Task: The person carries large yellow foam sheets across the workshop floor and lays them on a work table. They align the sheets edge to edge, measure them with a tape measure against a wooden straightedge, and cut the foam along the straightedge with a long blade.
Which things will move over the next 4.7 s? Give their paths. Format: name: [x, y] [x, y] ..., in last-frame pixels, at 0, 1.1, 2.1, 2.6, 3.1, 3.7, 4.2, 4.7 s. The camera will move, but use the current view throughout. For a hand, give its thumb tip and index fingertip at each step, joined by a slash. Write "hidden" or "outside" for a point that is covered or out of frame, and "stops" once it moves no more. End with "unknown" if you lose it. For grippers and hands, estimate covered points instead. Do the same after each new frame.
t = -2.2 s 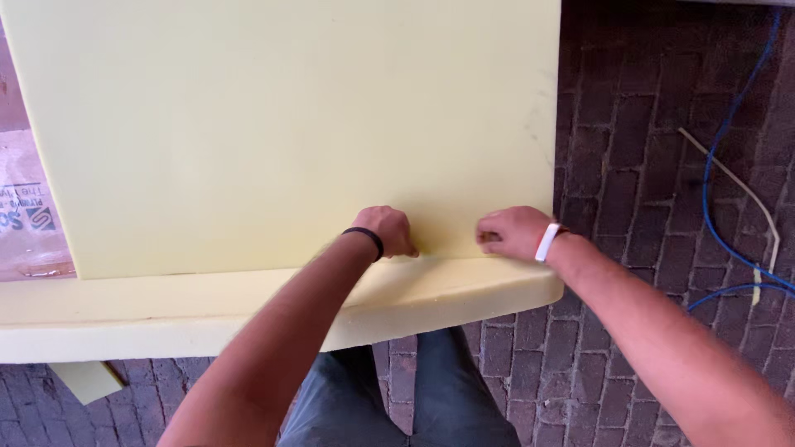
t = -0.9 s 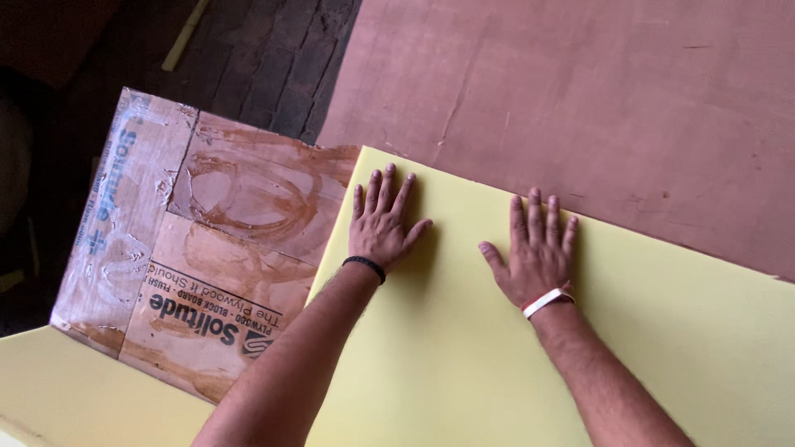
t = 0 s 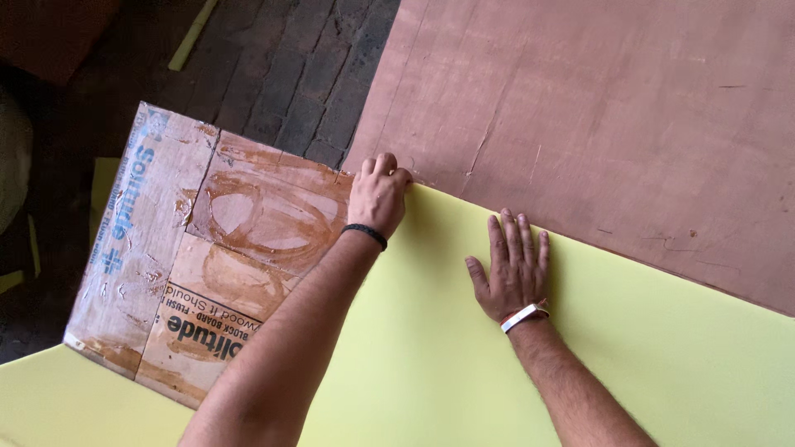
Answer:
left hand: [403, 183]/[409, 179] [429, 219]/[423, 180] [707, 393]/[691, 325] [696, 390]/[695, 329] [686, 381]/[688, 322] outside/[607, 407] [441, 323]/[427, 283] [397, 306]/[381, 262]
right hand: [471, 259]/[497, 216] [476, 267]/[491, 226] outside outside outside outside [568, 361]/[620, 342] [388, 223]/[413, 179]

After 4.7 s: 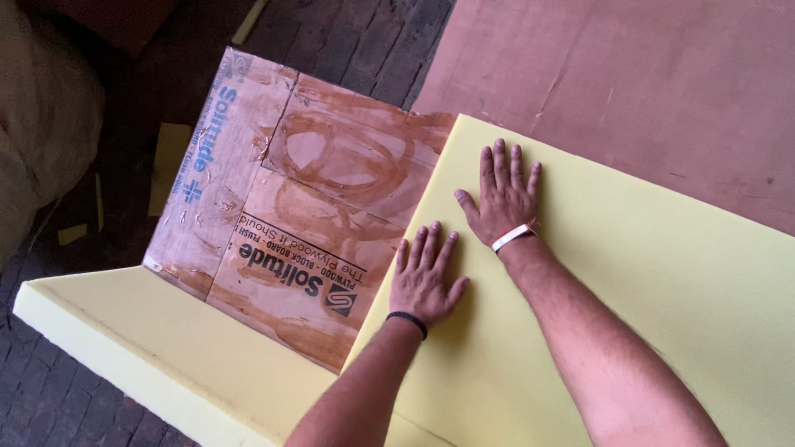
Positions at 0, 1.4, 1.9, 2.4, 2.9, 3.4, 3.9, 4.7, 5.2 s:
left hand: [466, 278]/[450, 231] outside outside outside outside outside outside outside outside
right hand: [459, 190]/[488, 145] outside/[324, 427] outside outside outside outside outside outside outside

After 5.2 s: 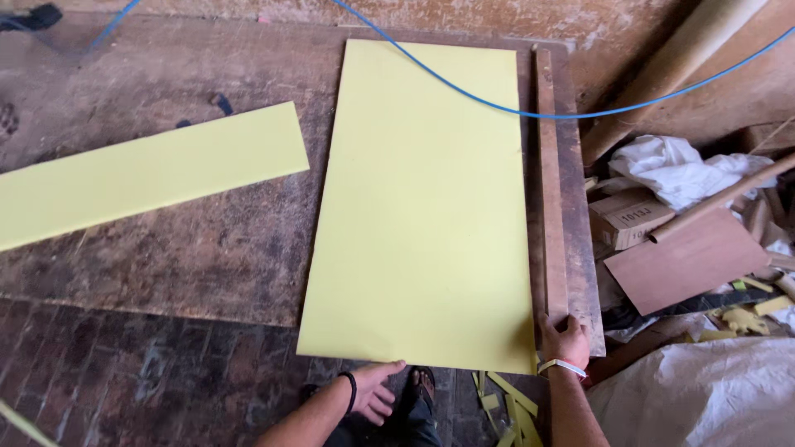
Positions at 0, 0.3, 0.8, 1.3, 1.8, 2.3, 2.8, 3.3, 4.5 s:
large yellow foam sheet: [422, 199] [427, 198] [289, 220] [262, 262] [216, 293] [313, 225] [301, 223] [318, 231] [188, 291]
long wooden straightedge: [550, 192] [541, 173] hidden hidden hidden hidden hidden hidden hidden
left hand: [403, 361]/[393, 372] [383, 314]/[383, 317] [122, 399]/[145, 371] [116, 443]/[81, 424] [137, 405]/[79, 391] [243, 297]/[215, 300] [287, 306]/[256, 284] [281, 302]/[255, 275] [125, 400]/[102, 401]
right hand: [541, 316]/[566, 319] [512, 282]/[532, 271] [383, 249]/[384, 247] [378, 239]/[386, 218] [283, 302]/[275, 266] [365, 262]/[361, 257] [366, 287]/[365, 295] [324, 268]/[324, 236] unknown

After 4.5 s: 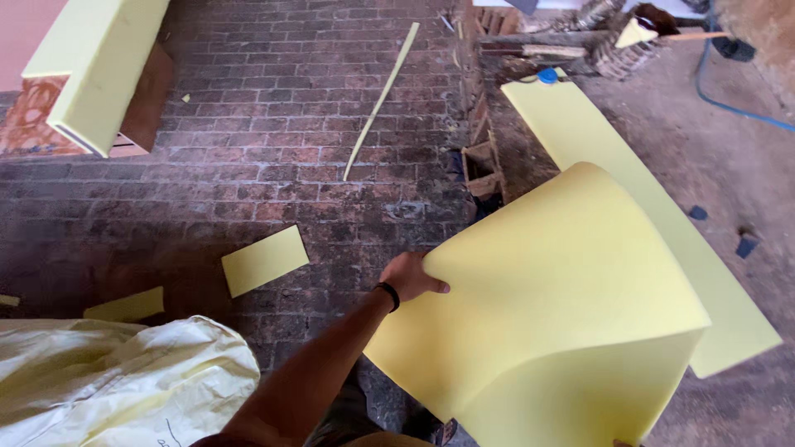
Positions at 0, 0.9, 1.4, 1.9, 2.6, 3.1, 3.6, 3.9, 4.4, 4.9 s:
large yellow foam sheet: [547, 317] [187, 142] [77, 77] outside outside [4, 121] [16, 123] [24, 129] [35, 139] [24, 169]
left hand: [445, 290]/[435, 266] [134, 169]/[122, 176] [27, 106]/[16, 120] outside outside outside outside outside [10, 163]/[11, 178] [49, 181]/[53, 189]

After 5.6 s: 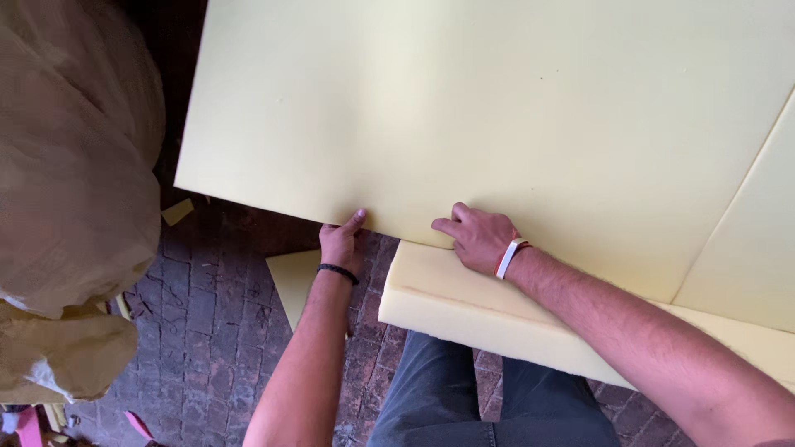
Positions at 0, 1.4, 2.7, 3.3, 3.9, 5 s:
large yellow foam sheet: [435, 112] [523, 121] [536, 121] [556, 120] [563, 111] [563, 111]
left hand: [364, 206]/[356, 200] [514, 42]/[452, 7] [581, 89]/[534, 30] [727, 154]/[740, 98] [765, 61]/outside [738, 120]/[745, 68]
right hand: [457, 243]/[437, 228] outside outside outside outside [746, 102]/[794, 48]

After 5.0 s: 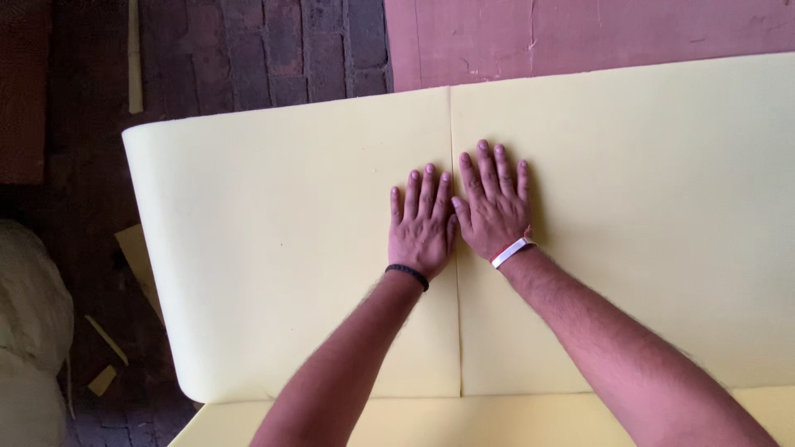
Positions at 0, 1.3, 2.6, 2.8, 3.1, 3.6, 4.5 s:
left hand: [455, 210]/[442, 169] [453, 404]/[469, 349] [260, 260]/[242, 217] [252, 184]/[229, 141] [249, 182]/[221, 139] [327, 256]/[290, 210] [442, 389]/[431, 311]
right hand: [455, 194]/[464, 148] [454, 312]/[454, 272] [272, 348]/[262, 301] [272, 345]/[267, 296] [361, 188]/[387, 135] [399, 156]/[447, 105] [445, 328]/[457, 285]

